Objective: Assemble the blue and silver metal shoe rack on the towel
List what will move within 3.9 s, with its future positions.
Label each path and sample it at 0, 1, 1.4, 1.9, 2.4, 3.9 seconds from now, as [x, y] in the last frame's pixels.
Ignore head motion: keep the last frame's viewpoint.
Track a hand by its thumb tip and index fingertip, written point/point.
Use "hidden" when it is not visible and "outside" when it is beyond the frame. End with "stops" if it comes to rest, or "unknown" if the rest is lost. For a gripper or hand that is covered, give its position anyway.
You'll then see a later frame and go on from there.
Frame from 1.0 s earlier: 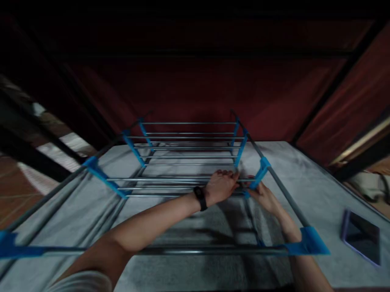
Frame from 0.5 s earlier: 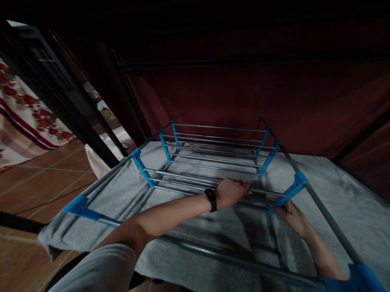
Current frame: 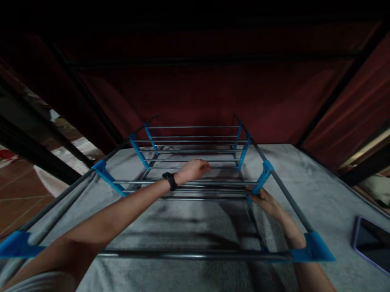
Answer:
silver metal rod: hidden [195, 168] [195, 157] [189, 166] stops
left hand: [210, 170]/[209, 171] [197, 172]/[200, 172] [200, 159]/[200, 156] [198, 170]/[199, 166] stops
right hand: [249, 195]/[247, 188] [260, 191]/[256, 181] [283, 175]/[276, 164] [280, 173]/[268, 164] stops

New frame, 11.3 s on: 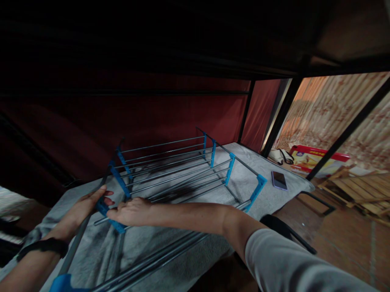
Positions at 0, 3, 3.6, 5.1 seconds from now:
silver metal rod: hidden [177, 182] [186, 178] [184, 176]

